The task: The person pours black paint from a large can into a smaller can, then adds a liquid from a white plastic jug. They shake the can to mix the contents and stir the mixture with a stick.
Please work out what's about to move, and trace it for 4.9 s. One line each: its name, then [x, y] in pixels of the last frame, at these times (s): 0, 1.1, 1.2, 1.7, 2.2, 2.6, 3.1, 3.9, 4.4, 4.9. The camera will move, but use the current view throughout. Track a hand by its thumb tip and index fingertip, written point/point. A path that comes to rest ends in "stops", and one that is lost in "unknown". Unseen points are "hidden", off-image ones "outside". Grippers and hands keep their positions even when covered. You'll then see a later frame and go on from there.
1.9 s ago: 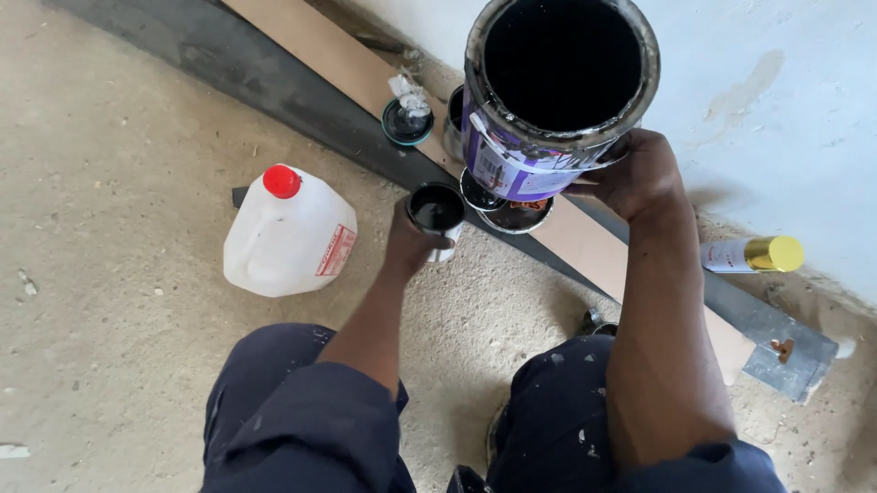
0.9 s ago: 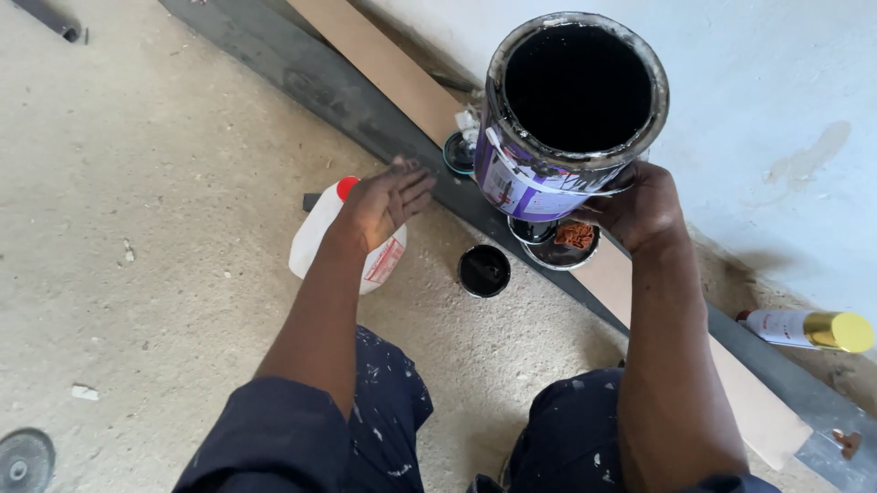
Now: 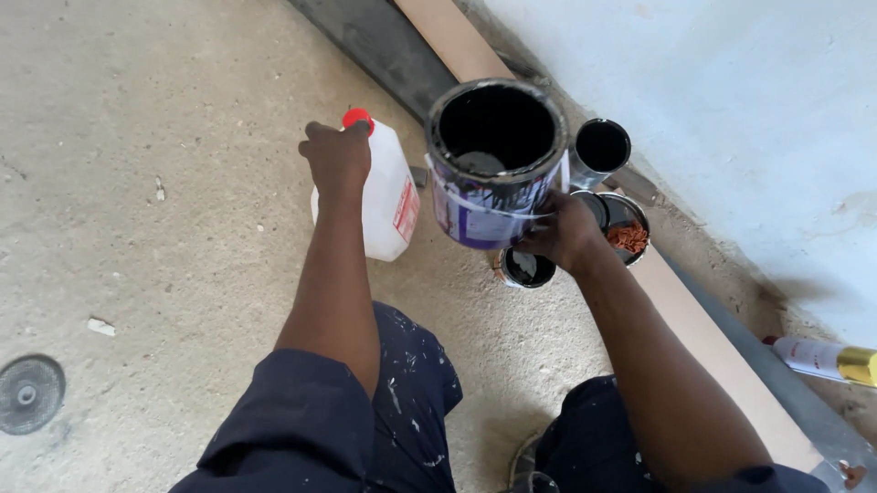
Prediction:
large purple paint can: [496, 162] [462, 199] [450, 212] [447, 198] stops
small white paint tin: [525, 267] [525, 267] [525, 267] [525, 267] [525, 267] [525, 267] [525, 267] [525, 267] [525, 267] [494, 254]
small round tin lid: [589, 211] [589, 211] [589, 211] [530, 174] [552, 181] [549, 175] [507, 234] [503, 252] [498, 257] [496, 250]
white plastic jug: [371, 192] [350, 162] stops
red screw cap: [358, 120] [354, 101] stops
left hand: [362, 129]/[323, 131] [442, 121]/[442, 129] [450, 133]/[449, 140] [491, 173]/[482, 173] [502, 173]/[487, 177] [497, 171]/[486, 177] [495, 168]/[487, 172] [509, 174]/[497, 173] stops
right hand: [543, 201]/[541, 204] [466, 262]/[471, 256] [460, 268]/[464, 262] [513, 195]/[538, 190] [517, 214]/[563, 188] [516, 207]/[557, 195] [499, 280]/[523, 254] [487, 296]/[511, 249] [482, 301]/[508, 250] [496, 288]/[475, 246]

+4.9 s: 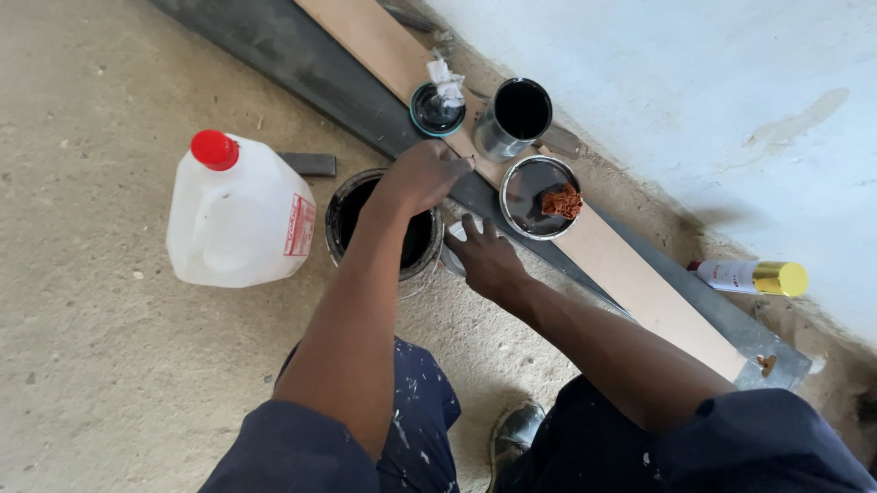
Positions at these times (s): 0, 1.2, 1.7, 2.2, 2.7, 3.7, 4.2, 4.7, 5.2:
small white paint tin: [460, 249] [554, 222] [578, 174] [575, 169] [576, 167] [574, 208] stops
small round tin lid: [463, 242] [591, 196] [595, 165] [584, 159] [585, 157] [582, 207] stops
white plastic jug: [240, 215] [240, 215] [240, 215] [240, 215] [240, 215] [259, 218] [292, 274] [390, 328] [402, 254]
red screw cap: [214, 149] [214, 149] [214, 149] [214, 149] [214, 149] [223, 168] [245, 211] [287, 290] [267, 258]
left hand: [468, 160]/[453, 158] [436, 154]/[436, 155] [526, 288]/[526, 250] [521, 263]/[511, 231] [509, 257]/[500, 233] [275, 218]/[245, 212] [356, 235]/[357, 237] [422, 243]/[438, 234] [394, 227]/[426, 199]
right hand: [474, 270]/[445, 230] [483, 238]/[517, 167] [531, 179]/[592, 156] [541, 181]/[592, 158] [545, 178]/[599, 154] [400, 205]/[408, 203] [355, 259]/[355, 258] [442, 273]/[452, 260] [461, 223]/[470, 210]

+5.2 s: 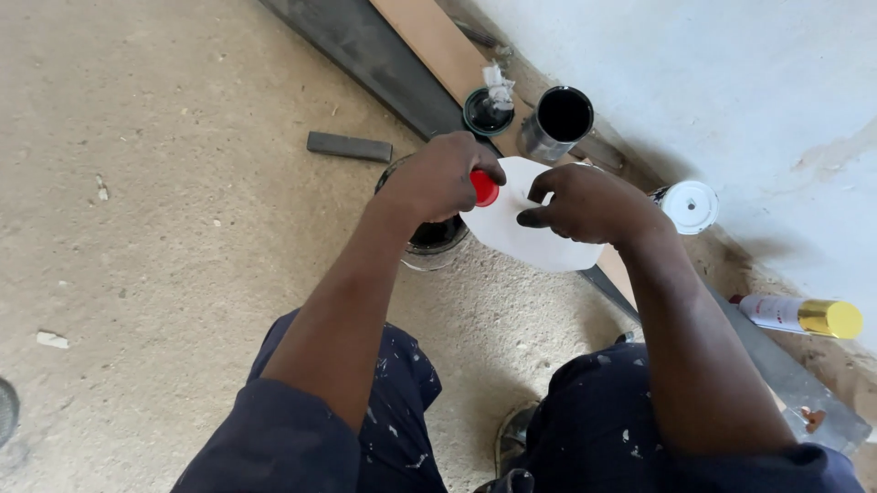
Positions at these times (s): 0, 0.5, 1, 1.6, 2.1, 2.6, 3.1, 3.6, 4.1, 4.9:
white plastic jug: [534, 222] [534, 272] [528, 271] [525, 270] [528, 272] [531, 270] [526, 266] [537, 268] [574, 288] [620, 283]
red screw cap: [481, 188] [500, 206] [493, 218] [492, 216] [493, 219] [454, 230] [455, 218] hidden hidden hidden
small white inner plug: hidden hidden hidden hidden hidden hidden [496, 193] [461, 136] [469, 139] [482, 150]
left hand: [465, 202]/[500, 183] [481, 219]/[500, 194] [491, 182]/[455, 191] [471, 236]/[488, 207] [479, 230]/[493, 214] [469, 220]/[457, 233] [488, 192]/[479, 212] [452, 137]/[456, 161] [460, 144]/[465, 165] [475, 144]/[471, 169]
right hand: [530, 214]/[538, 205] [521, 232]/[531, 228] [513, 245]/[520, 243] [508, 239]/[519, 236] [512, 244]/[522, 235] [517, 245]/[526, 232] [517, 242]/[523, 233] [531, 239]/[534, 217] [548, 237]/[558, 234] [551, 216]/[557, 232]

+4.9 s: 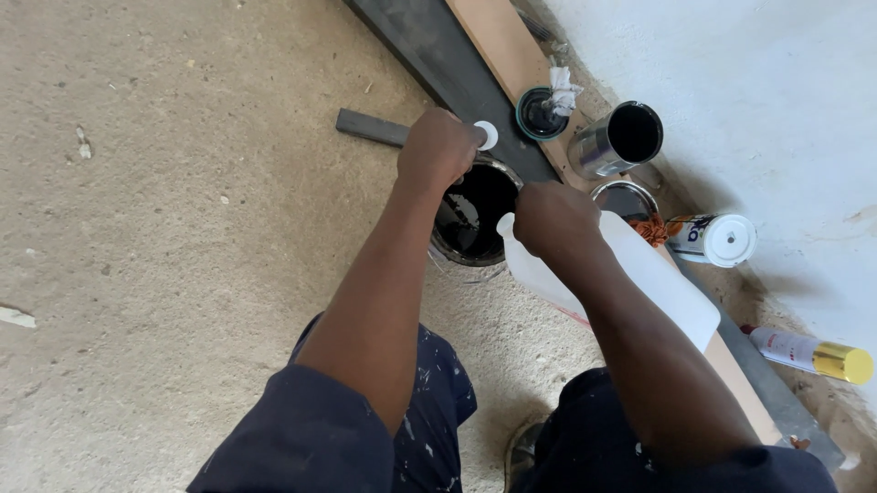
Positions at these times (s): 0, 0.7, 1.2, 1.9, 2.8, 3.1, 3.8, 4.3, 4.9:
white plastic jug: [610, 279] [621, 276] [620, 276] [619, 295] [532, 268] [534, 266] [547, 272] [553, 275] [555, 267]
red screw cap: hidden hidden hidden hidden [474, 222] [487, 219] [490, 228] [491, 234] [503, 227]
small white inner plug: [485, 134] [491, 133] [495, 135] [496, 154] [489, 235] [489, 238] [489, 243] [488, 248] hidden
left hand: [479, 127]/[469, 151] [479, 126]/[476, 153] [484, 129]/[479, 153] [486, 151]/[481, 173] [486, 234]/[479, 235] [487, 233]/[473, 233] [498, 238]/[475, 237] [494, 241]/[464, 242] [489, 272]/[512, 253]
right hand: [536, 213]/[539, 229] [533, 198]/[536, 210] [528, 195]/[533, 209] [530, 210]/[532, 223] [535, 240]/[534, 252] [508, 241]/[520, 262] [510, 246]/[521, 259] [501, 243]/[522, 268] [538, 213]/[538, 214]

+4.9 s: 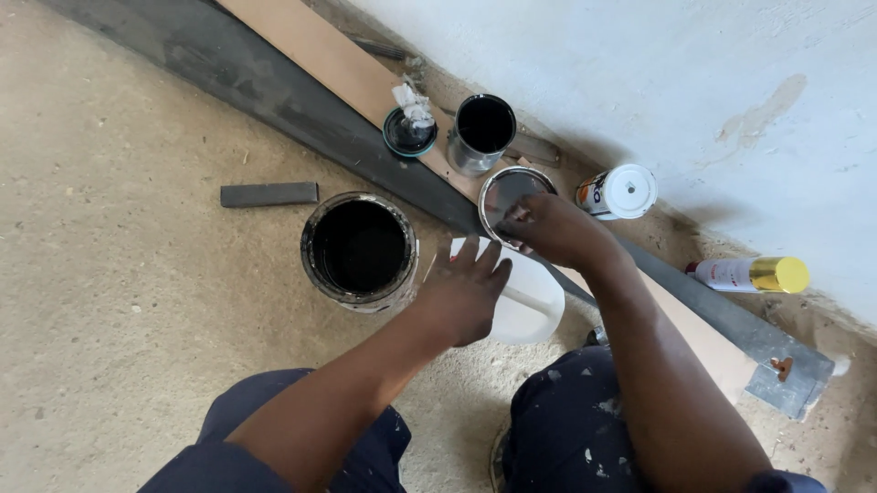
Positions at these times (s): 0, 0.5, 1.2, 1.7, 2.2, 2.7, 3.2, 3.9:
large purple paint can: [360, 252] [360, 252] [360, 252] [360, 252] [360, 252] [422, 249] [419, 249] [441, 219]
white plastic jug: [502, 292] [478, 287] [414, 367] [284, 281] [214, 244] stops
red screw cap: [440, 274] [444, 265] [353, 360] [263, 274] [169, 184] stops
left hand: [484, 296]/[502, 266] [423, 209]/[439, 186] [313, 141]/[311, 146] [341, 127]/[349, 123] [385, 160]/[388, 155] [428, 163]/[421, 166] [373, 159]/[365, 161] [404, 141]/[401, 173]
right hand: [505, 222]/[511, 218] [488, 270]/[499, 281] [451, 316]/[455, 337] [341, 300]/[314, 262] [489, 235]/[494, 222] [427, 305]/[428, 298] [491, 270]/[483, 275] [518, 249]/[511, 225]

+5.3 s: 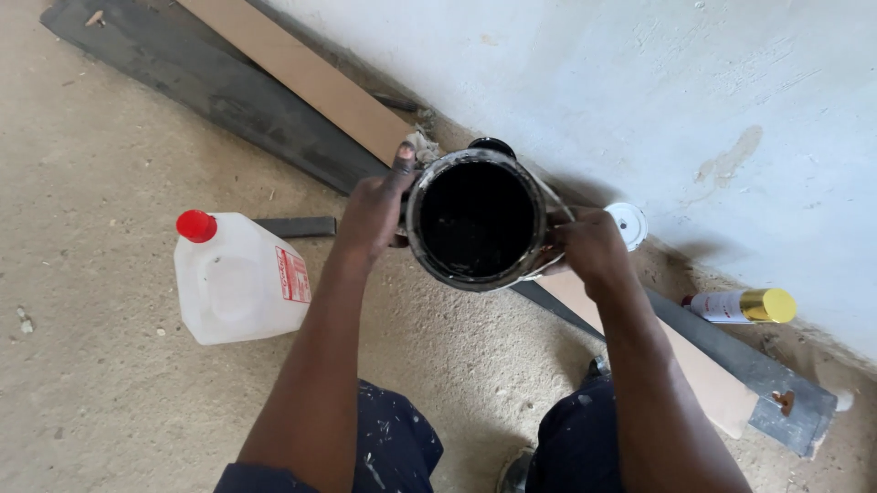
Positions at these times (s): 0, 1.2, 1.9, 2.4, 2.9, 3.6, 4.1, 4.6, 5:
large purple paint can: [477, 219] [433, 251] hidden hidden [541, 270] [571, 251] [586, 226] [544, 219] [526, 219]
left hand: [411, 156]/[416, 209] [420, 176]/[432, 187] [440, 164]/[451, 184] [449, 193]/[467, 224] [438, 197]/[456, 231] [453, 193]/[459, 222] [435, 192]/[443, 226] [413, 175]/[416, 211] [421, 189]/[434, 221]
right hand: [549, 233]/[539, 222] [557, 217]/[546, 212] [562, 221]/[549, 214] [574, 232]/[559, 220] [553, 233]/[541, 218] [544, 259]/[530, 237] [542, 235]/[530, 218] [524, 228]/[516, 215] [517, 211]/[498, 214]

